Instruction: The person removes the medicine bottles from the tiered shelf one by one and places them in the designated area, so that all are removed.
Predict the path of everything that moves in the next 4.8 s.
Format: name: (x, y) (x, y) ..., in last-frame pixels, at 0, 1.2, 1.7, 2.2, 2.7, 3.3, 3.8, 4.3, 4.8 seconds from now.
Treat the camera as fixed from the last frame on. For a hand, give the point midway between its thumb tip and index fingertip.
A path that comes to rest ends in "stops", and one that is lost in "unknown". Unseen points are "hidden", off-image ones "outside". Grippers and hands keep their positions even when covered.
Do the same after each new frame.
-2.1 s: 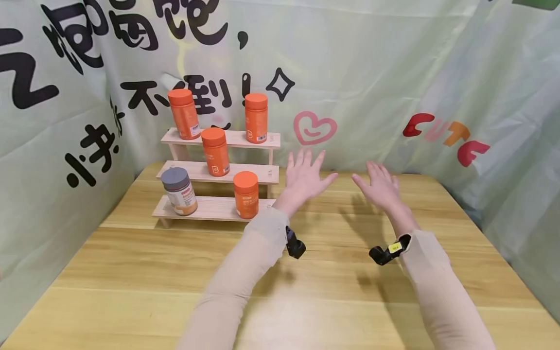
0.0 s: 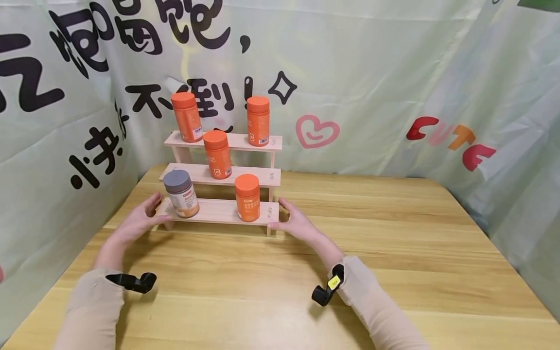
three-tier wooden shelf: (220, 180) (221, 180) (226, 182) (241, 185) (262, 188) (287, 191) (299, 194) stops
tall orange medicine bottle: (187, 118) (188, 117) (193, 118) (207, 121) (230, 123) (256, 125) (268, 127) stops
tall orange medicine bottle: (258, 122) (258, 122) (265, 122) (280, 125) (303, 128) (329, 131) (343, 133) stops
tall orange medicine bottle: (218, 155) (218, 154) (224, 156) (239, 159) (261, 162) (287, 166) (300, 168) stops
left hand: (167, 205) (171, 206) (177, 208) (188, 212) (209, 214) (231, 216) (243, 219) stops

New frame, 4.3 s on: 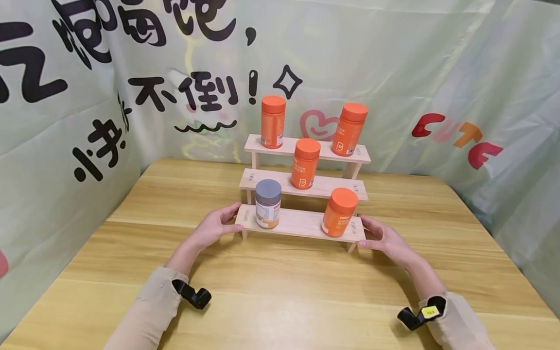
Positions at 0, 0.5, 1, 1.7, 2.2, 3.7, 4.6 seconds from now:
tall orange medicine bottle: (273, 122) (273, 122) (273, 122) (273, 122) (273, 122) (275, 120) (337, 88)
right hand: (364, 230) (372, 216) (396, 167) (353, 117) (303, 105) (280, 104) (348, 70)

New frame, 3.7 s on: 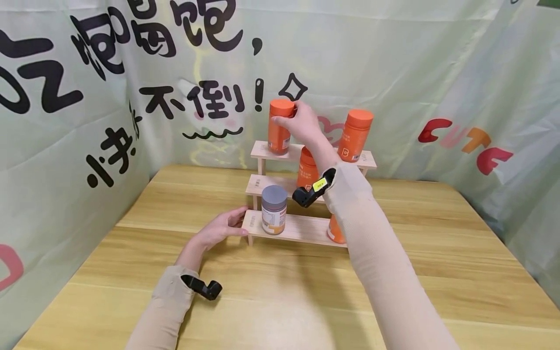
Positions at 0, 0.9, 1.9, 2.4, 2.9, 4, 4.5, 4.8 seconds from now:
tall orange medicine bottle: (280, 126) (341, 95) (375, 98) (402, 101) (424, 128) (413, 191) (402, 201) (401, 202)
right hand: (285, 111) (352, 77) (387, 82) (417, 84) (441, 112) (427, 180) (416, 193) (414, 192)

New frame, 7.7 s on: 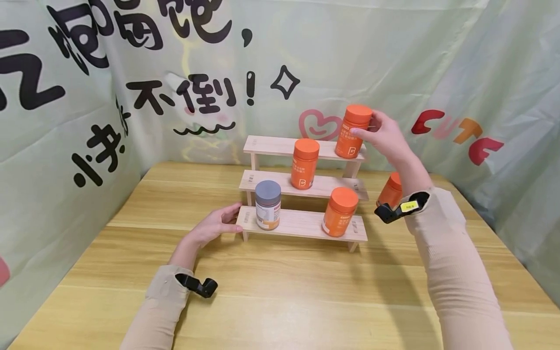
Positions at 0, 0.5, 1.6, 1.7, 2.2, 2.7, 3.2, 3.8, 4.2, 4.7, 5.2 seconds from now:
tall orange medicine bottle: (353, 132) (354, 132) (363, 133) (366, 131) (386, 135) (415, 145) (446, 167) (440, 192) (431, 200) (426, 199) (424, 199)
right hand: (361, 120) (361, 122) (370, 120) (374, 120) (393, 126) (425, 136) (455, 158) (451, 187) (441, 192) (434, 193) (432, 196)

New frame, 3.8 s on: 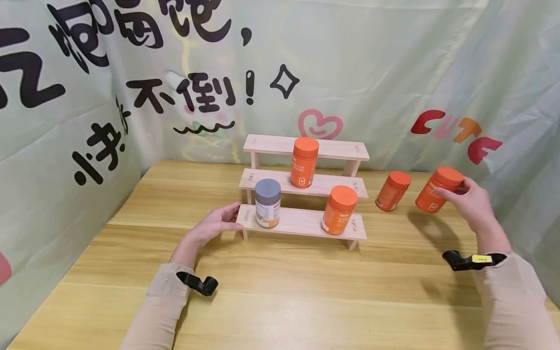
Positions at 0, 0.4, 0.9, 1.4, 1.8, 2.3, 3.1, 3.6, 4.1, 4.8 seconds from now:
tall orange medicine bottle: (438, 191) (431, 197) (425, 195) stops
right hand: (450, 185) (440, 191) (433, 192) (431, 195) (440, 199) (452, 198) (425, 179) (382, 159) (346, 153) (318, 150)

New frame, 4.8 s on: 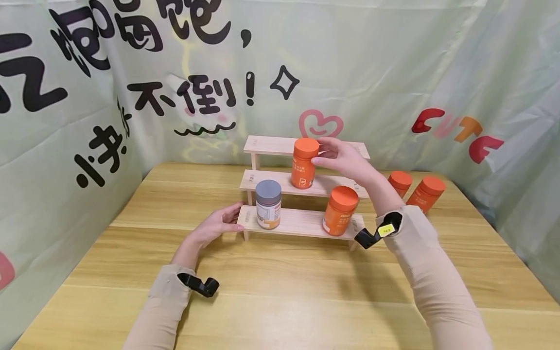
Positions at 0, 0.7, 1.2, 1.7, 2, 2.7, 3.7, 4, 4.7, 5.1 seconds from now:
tall orange medicine bottle: (304, 163) (304, 164) (312, 157) (341, 151) (365, 151) (411, 173) (421, 213) stops
right hand: (319, 150) (308, 152) (318, 145) (348, 138) (375, 137) (425, 161) (433, 204) (429, 204) (435, 202) (443, 197)

